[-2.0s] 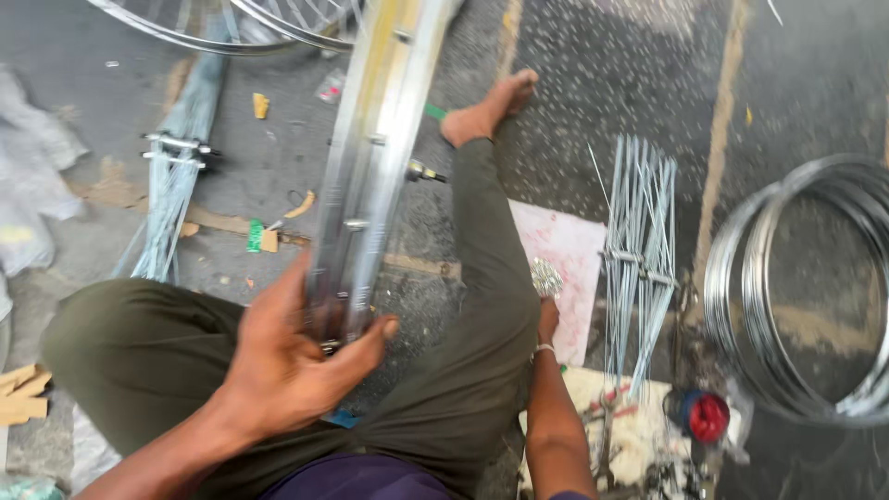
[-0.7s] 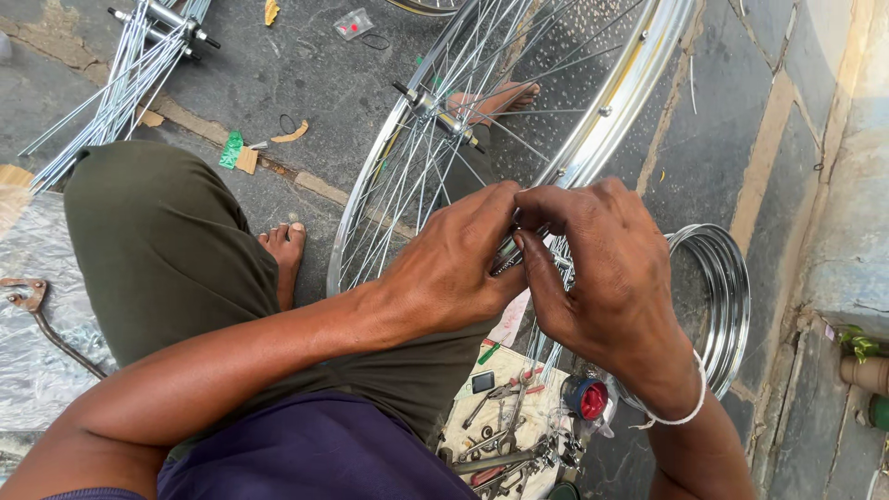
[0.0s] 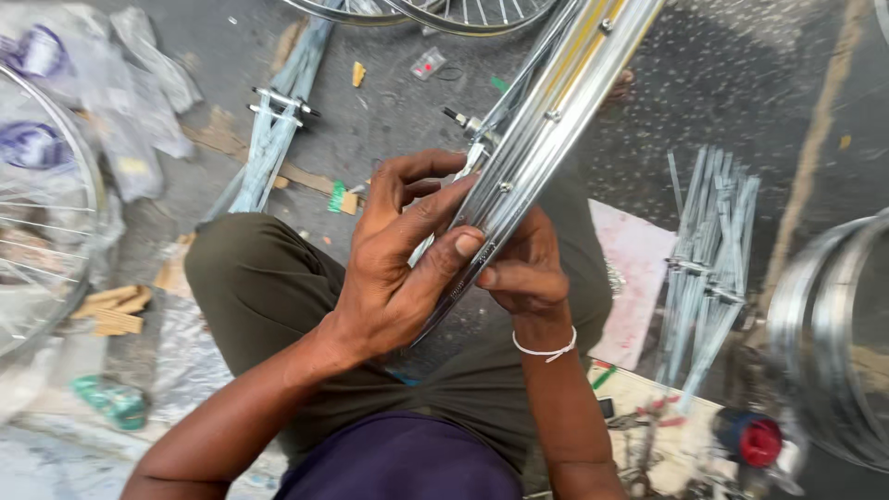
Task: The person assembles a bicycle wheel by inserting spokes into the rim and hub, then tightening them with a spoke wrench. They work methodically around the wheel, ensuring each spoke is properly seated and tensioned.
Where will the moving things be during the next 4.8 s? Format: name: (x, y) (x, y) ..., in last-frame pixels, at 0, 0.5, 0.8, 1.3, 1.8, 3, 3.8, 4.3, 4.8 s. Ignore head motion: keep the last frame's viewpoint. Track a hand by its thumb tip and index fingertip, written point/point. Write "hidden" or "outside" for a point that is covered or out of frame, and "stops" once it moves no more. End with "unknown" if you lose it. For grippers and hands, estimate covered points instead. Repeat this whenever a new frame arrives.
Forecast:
spoked bicycle wheel: (521, 146) (546, 155) (548, 155) (542, 156) (535, 159) (505, 173) (538, 133) (523, 148) (489, 151)
left hand: (474, 240)/(476, 180) (462, 219)/(453, 170) (449, 213)/(438, 160) (446, 210)/(436, 161) (444, 217)/(434, 173) (495, 248)/(470, 196) (541, 276)/(526, 207) (552, 295)/(556, 237) (556, 301)/(551, 227)
right hand: (499, 264)/(485, 229) (466, 247)/(454, 201) (463, 245)/(450, 197) (467, 235)/(445, 195) (450, 235)/(436, 195) (642, 276)/(645, 274) (623, 268)/(622, 275) (574, 252)/(588, 221) (537, 259)/(524, 226)

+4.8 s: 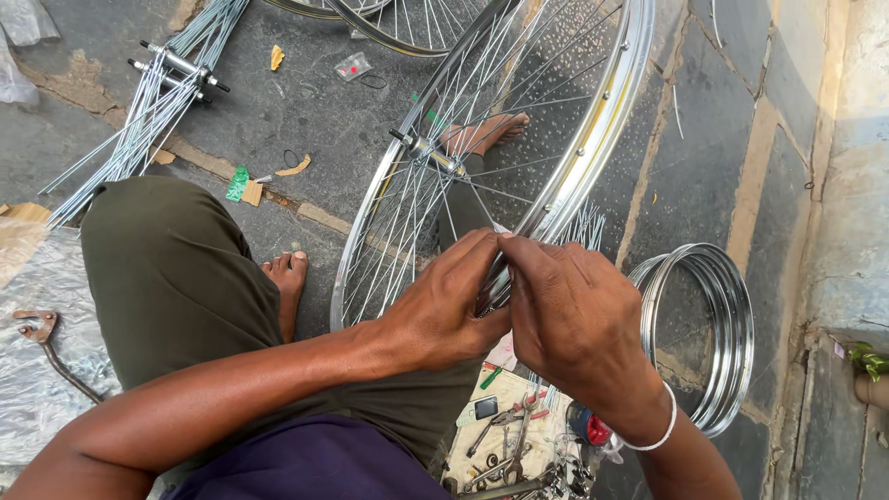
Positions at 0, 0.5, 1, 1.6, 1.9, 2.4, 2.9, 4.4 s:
spoked bicycle wheel: (479, 160) (512, 171) (514, 182) (511, 182) (503, 176) (510, 177) (505, 175) (530, 156)
left hand: (518, 309)/(522, 241) (474, 244)/(477, 186) (478, 228)/(458, 174) (458, 210)/(436, 157) (456, 210)/(427, 155) (457, 210)/(429, 156) (454, 211)/(433, 150) (479, 261)/(494, 207)
right hand: (513, 270)/(518, 238) (460, 271)/(448, 224) (439, 245)/(438, 203) (454, 239)/(440, 201) (432, 228)/(420, 202) (465, 244)/(439, 209) (441, 224)/(428, 188) (469, 233)/(504, 184)

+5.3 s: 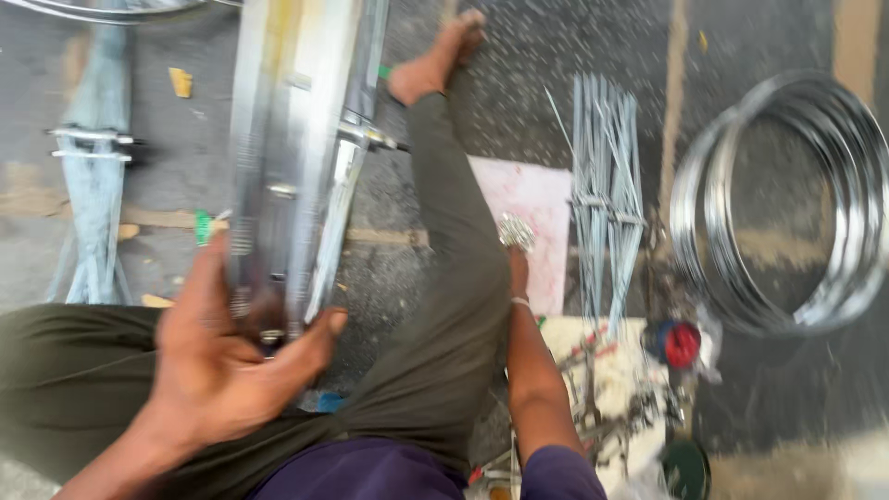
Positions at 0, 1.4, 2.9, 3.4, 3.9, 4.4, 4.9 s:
spoked bicycle wheel: (306, 146) (249, 180) (340, 173) (346, 174) (348, 168) (322, 146) (342, 174)
left hand: (334, 314)/(279, 227) (389, 313)/(358, 257) (250, 289)/(229, 220) (253, 290)/(232, 222) (239, 297)/(220, 220) (318, 284)/(273, 242) (361, 257)/(322, 220)
right hand: (499, 232)/(494, 230) (366, 272)/(356, 239) (277, 266)/(222, 227) (280, 251)/(222, 218) (296, 253)/(242, 241) (397, 213)/(398, 171) (540, 241)/(547, 236)

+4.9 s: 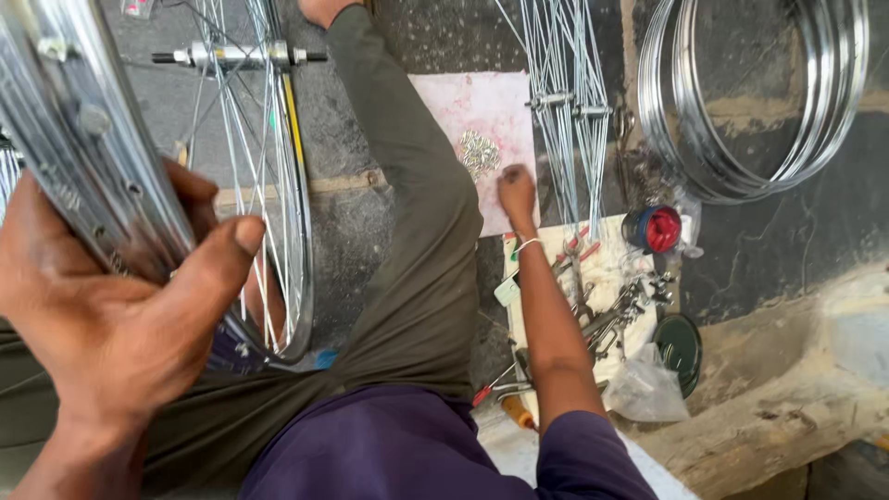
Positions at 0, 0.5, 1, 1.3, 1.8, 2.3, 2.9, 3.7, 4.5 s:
spoked bicycle wheel: (181, 111) (187, 32) (176, 127) (107, 163) (101, 165) (92, 164) (212, 134) (272, 136) (277, 113)
left hand: (241, 225)/(170, 182) (294, 251)/(247, 204) (339, 265)/(291, 205) (336, 277)/(282, 201) (342, 277)/(298, 222) (335, 272)/(289, 221) (207, 296)/(168, 193) (190, 278)/(151, 186) (164, 279)/(133, 197)
right hand: (499, 170)/(506, 163) (467, 142)/(483, 145) (327, 249)/(304, 219) (273, 262)/(214, 250) (268, 266)/(201, 273) (252, 273)/(154, 272) (295, 211)/(265, 201) (227, 242)/(155, 201) (196, 246)/(149, 241)

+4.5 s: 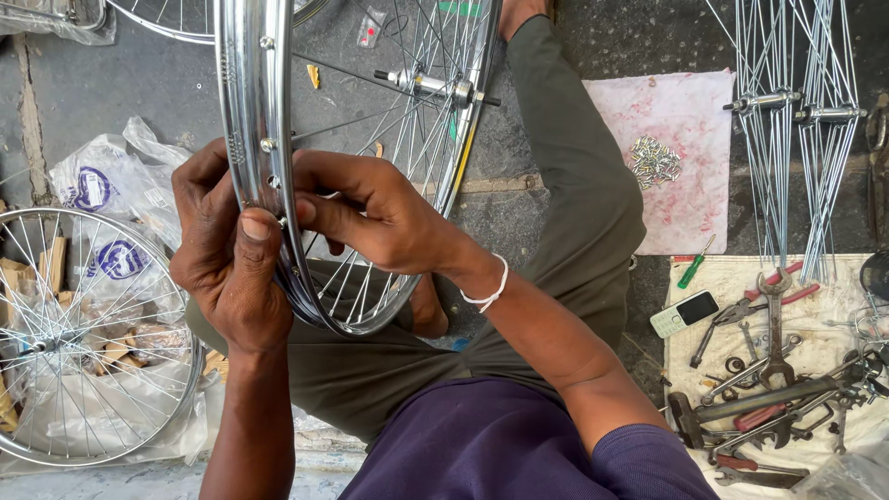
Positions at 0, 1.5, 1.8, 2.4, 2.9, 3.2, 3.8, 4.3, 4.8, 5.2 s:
spoked bicycle wheel: (368, 111) (19, 137) outside hidden hidden hidden hidden hidden hidden hidden
left hand: (259, 224)/(264, 170) (126, 180)/(149, 191) (117, 216)/(134, 226) (450, 5)/(441, 17) outside outside outside outside outside outside
right hand: (302, 212)/(275, 205) (622, 118)/(622, 112) (693, 110)/(696, 107) (748, 354)/(756, 352) (786, 242)/(797, 236) outside outside outside outside unknown

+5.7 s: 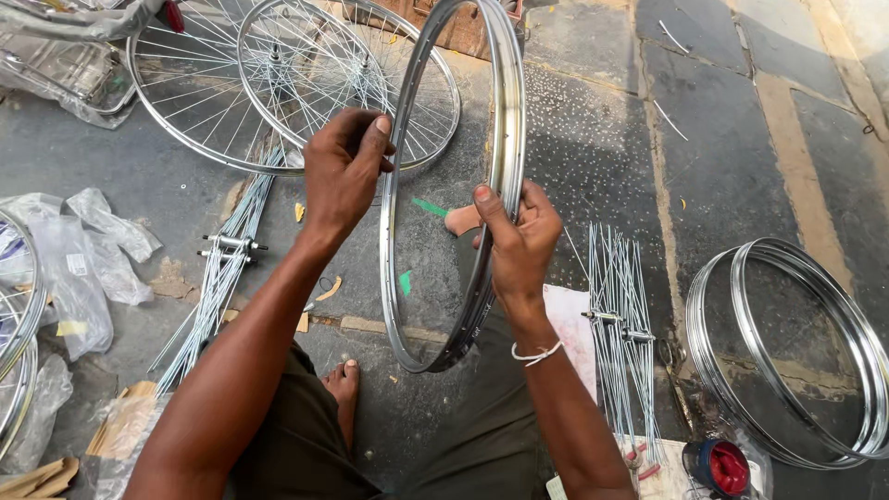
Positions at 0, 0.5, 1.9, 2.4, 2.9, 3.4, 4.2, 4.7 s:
bare chrome wheel rim: (453, 181) (383, 176) (425, 247) (422, 249) (419, 251) (404, 229) (438, 237) (443, 224)
thin metal tool: hidden hidden (533, 305) (533, 305) (533, 305) (504, 307) (596, 305) (541, 337)
left hand: (383, 120)/(389, 125) (399, 122)/(419, 159) (420, 201)/(422, 226) unknown
right hand: (501, 180)/(495, 183) (444, 203)/(415, 206) (548, 486)/(547, 481) (535, 466)/(538, 463) (521, 376)/(528, 370) (501, 340)/(509, 344) (638, 276)/(645, 268) (591, 318)/(604, 302)

